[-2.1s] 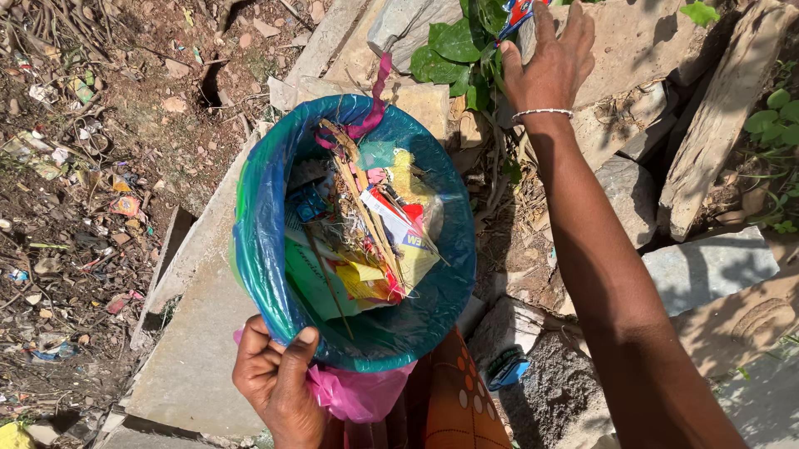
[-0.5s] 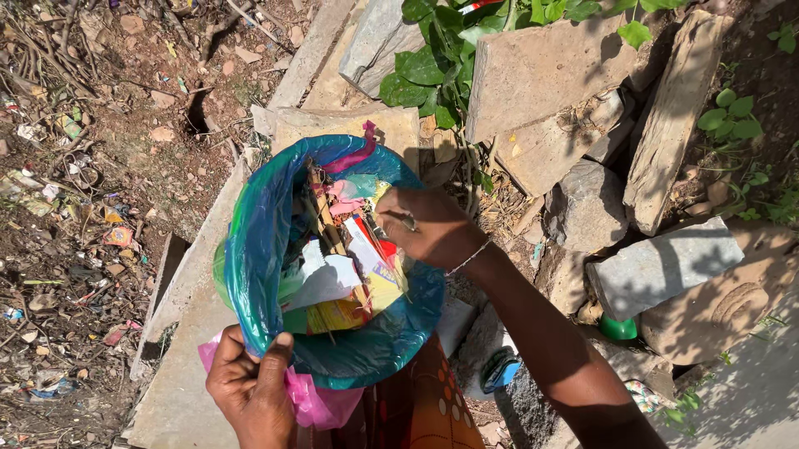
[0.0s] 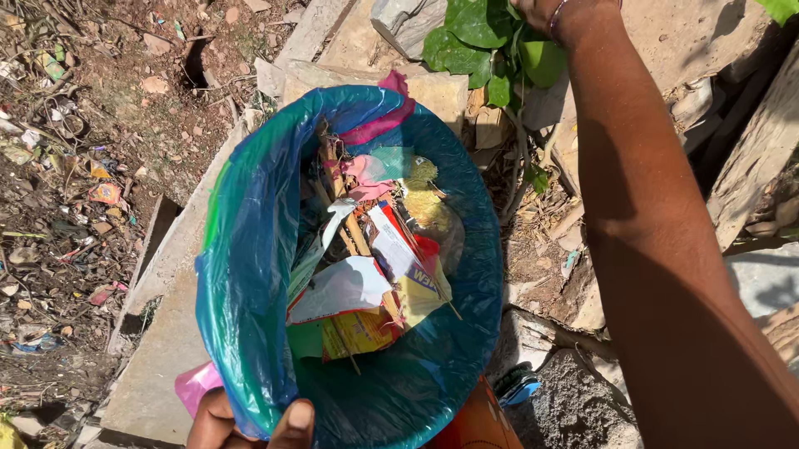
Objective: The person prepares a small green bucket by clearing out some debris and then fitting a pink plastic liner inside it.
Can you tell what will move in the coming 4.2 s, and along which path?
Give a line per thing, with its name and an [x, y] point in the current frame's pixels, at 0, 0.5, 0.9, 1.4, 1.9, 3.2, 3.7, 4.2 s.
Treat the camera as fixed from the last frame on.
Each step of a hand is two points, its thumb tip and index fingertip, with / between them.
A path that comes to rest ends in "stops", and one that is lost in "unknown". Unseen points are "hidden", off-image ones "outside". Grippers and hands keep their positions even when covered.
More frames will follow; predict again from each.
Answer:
green plastic bucket: [347, 268] [359, 270] [369, 282] [292, 278] [314, 282] [382, 294] [322, 292] [314, 289]
blue plastic liner: [350, 268] [380, 272] [373, 280] [292, 278] [316, 283] [420, 306] [324, 293] [314, 289]
pink plastic liner: [197, 387] outside outside [225, 431] [147, 390] [285, 417] [173, 397] hidden
red and white wrapper: [340, 288] [352, 283] [325, 286] [308, 304] [319, 308] hidden [292, 310] [290, 317]
narrow white and red wrapper strip: [539, 56] [451, 174] [392, 253] [410, 233] [428, 249] hidden hidden hidden
handful of dry leaves: hidden hidden [576, 205] [576, 205] [568, 238] hidden [371, 301] [364, 309]
left hand: [297, 400]/[265, 398] [329, 390]/[307, 391] [285, 392]/[267, 393] [206, 412]/[176, 406] [236, 410]/[209, 406] [363, 409]/[348, 409] [255, 426]/[228, 425] [265, 429]/[238, 426]

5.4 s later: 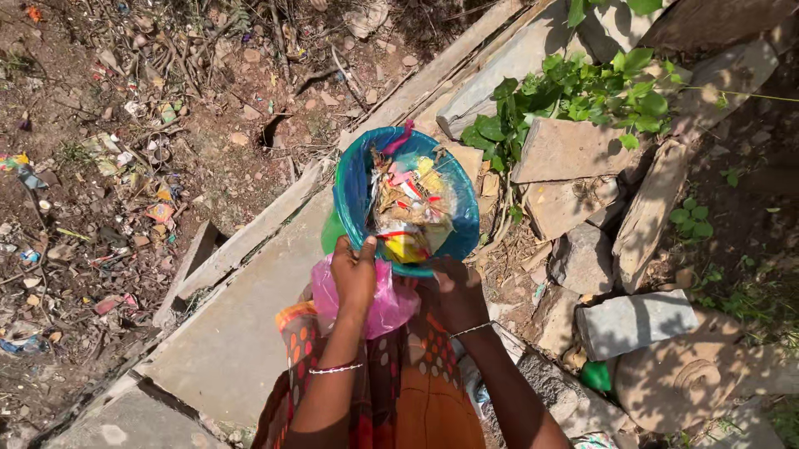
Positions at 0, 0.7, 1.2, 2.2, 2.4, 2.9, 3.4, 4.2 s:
green plastic bucket: [399, 206] [263, 343] [207, 269] [18, 106] [77, 49] [198, 56] [240, 23] [225, 161]
blue plastic liner: [407, 200] [269, 298] [190, 152] outside outside [1, 23] [83, 98] [240, 123]
pink plastic liner: [372, 299] [277, 442] [255, 401] outside outside outside outside [168, 373]
handful of dry leaves: [402, 206] [256, 315] hidden hidden hidden hidden hidden hidden
left hand: [373, 240]/[365, 247] [181, 417]/[208, 422] [129, 370]/[183, 334] outside outside outside outside [172, 301]/[180, 296]
right hand: [422, 291]/[427, 266] [301, 357]/[292, 338] [278, 202]/[270, 187] [217, 41]/[209, 27] [221, 54]/[211, 42] [242, 55]/[230, 48] [259, 63]/[246, 60] [251, 193]/[236, 174]

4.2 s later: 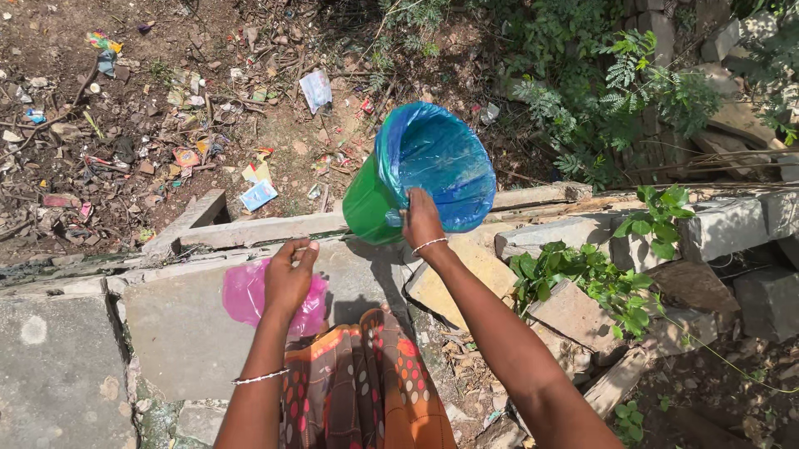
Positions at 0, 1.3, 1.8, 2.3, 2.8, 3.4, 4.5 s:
green plastic bucket: [406, 181] [363, 272] [369, 293] [363, 270] [370, 265] [391, 280] [418, 284]
blue plastic liner: [436, 167] [397, 265] [401, 288] [393, 272] [386, 251] [408, 259] [427, 262]
pink plastic liner: [268, 297] [388, 368] [381, 383] [353, 358] [378, 348] [381, 366] [413, 368]
left hand: [316, 247]/[309, 245] [372, 326]/[369, 317] [376, 334]/[370, 327] [350, 306]/[341, 316] [344, 314]/[336, 300] [362, 321]/[358, 303] [383, 325]/[378, 308]
right hand: [404, 210]/[407, 193] [386, 296]/[386, 295] [376, 304]/[381, 310] [452, 276]/[448, 287] [437, 296]/[434, 311] [505, 241]/[497, 246] [456, 270]/[473, 254]

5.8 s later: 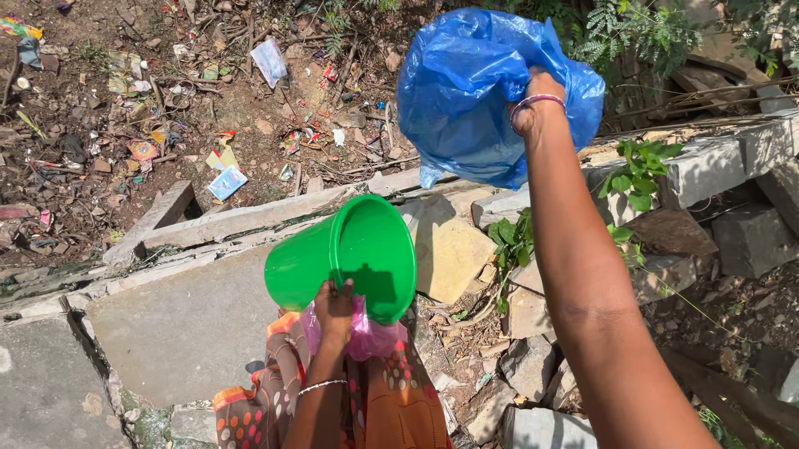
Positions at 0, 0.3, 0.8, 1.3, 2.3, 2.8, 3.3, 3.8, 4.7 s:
green plastic bucket: [340, 262] [330, 261] [255, 290] [204, 345] [147, 356] [147, 356] [147, 356] [147, 356] [305, 281]
blue plastic liner: [489, 97] [492, 93] [426, 128] [369, 129] [253, 135] [224, 141] [67, 191] stops
pink plastic liner: [360, 334] [344, 339] [297, 366] [284, 378] [188, 265] [141, 299] [136, 382] [193, 374] [160, 312]
left hand: [349, 282]/[346, 286] [324, 291]/[321, 301] [241, 337]/[235, 354] [243, 385]/[246, 394] [221, 199]/[216, 192] [173, 227]/[127, 205] [151, 348]/[137, 345] [177, 372]/[164, 380] [91, 330]/[65, 325]
right hand: [527, 68]/[523, 67] [520, 51]/[523, 57] [452, 105]/[453, 95] [385, 123]/[381, 111] [291, 147]/[280, 136] [256, 131]/[256, 98] [265, 190]/[269, 148] [316, 242]/[319, 234] [384, 263]/[386, 245]

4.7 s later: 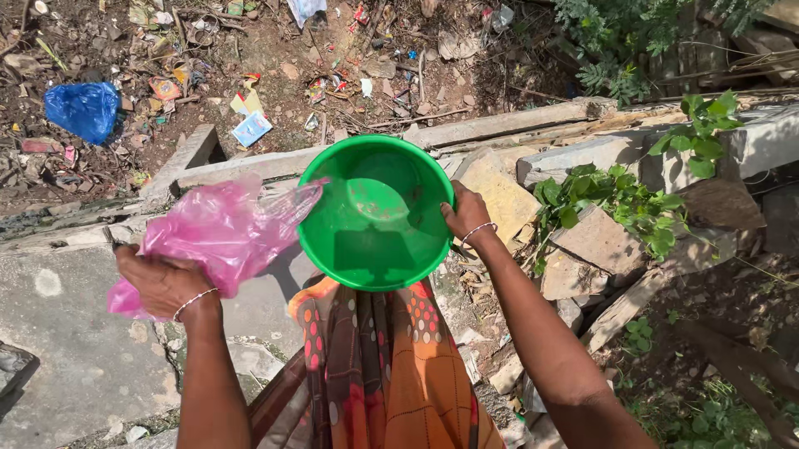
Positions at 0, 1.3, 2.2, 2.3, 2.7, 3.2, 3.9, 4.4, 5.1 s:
green plastic bucket: [376, 213] [465, 238] [480, 236] [481, 236] [481, 237] [489, 239] [512, 214] [483, 175] [576, 90]
pink plastic liner: [222, 237] [349, 230] [354, 230] [353, 226] [358, 227] [369, 228] [391, 208] [374, 252] [336, 232]
left hand: [158, 249]/[136, 242] [417, 271]/[405, 270] [418, 276]/[406, 274] [420, 277]/[406, 275] [424, 277]/[409, 274] [436, 277]/[423, 274] [456, 252]/[454, 249] [421, 224]/[422, 210] [331, 165]/[323, 137]
right hand: [443, 205]/[445, 188] [398, 244]/[393, 237] [427, 231]/[431, 206] [420, 240]/[421, 214] [427, 246]/[427, 229] [423, 255]/[418, 240] [485, 233]/[474, 218] [471, 283]/[478, 256] [553, 145]/[534, 136]

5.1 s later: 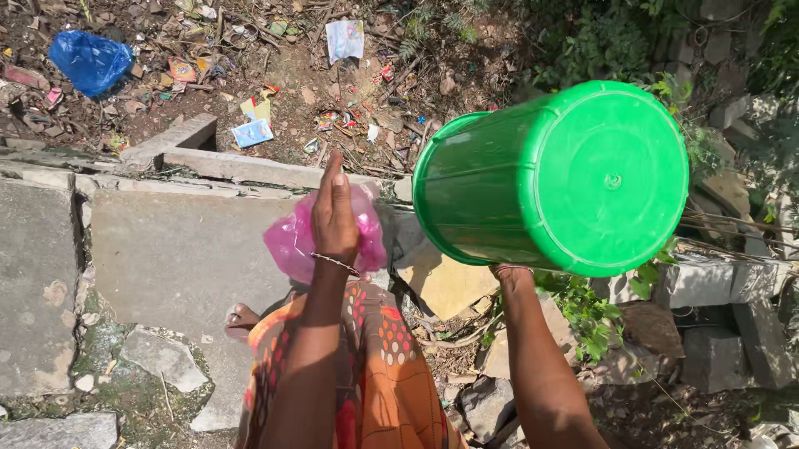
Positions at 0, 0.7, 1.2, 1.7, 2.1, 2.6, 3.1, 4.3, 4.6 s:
green plastic bucket: [556, 181] [399, 190] [222, 221] outside outside outside outside outside outside
pink plastic liner: [322, 237] [200, 293] outside outside outside outside outside outside outside
left hand: [340, 176]/[338, 151] [142, 283]/[181, 237] outside outside outside outside outside outside outside
right hand: [525, 225]/[510, 213] [449, 216]/[433, 207] [272, 238]/[268, 217] outside outside outside outside outside outside

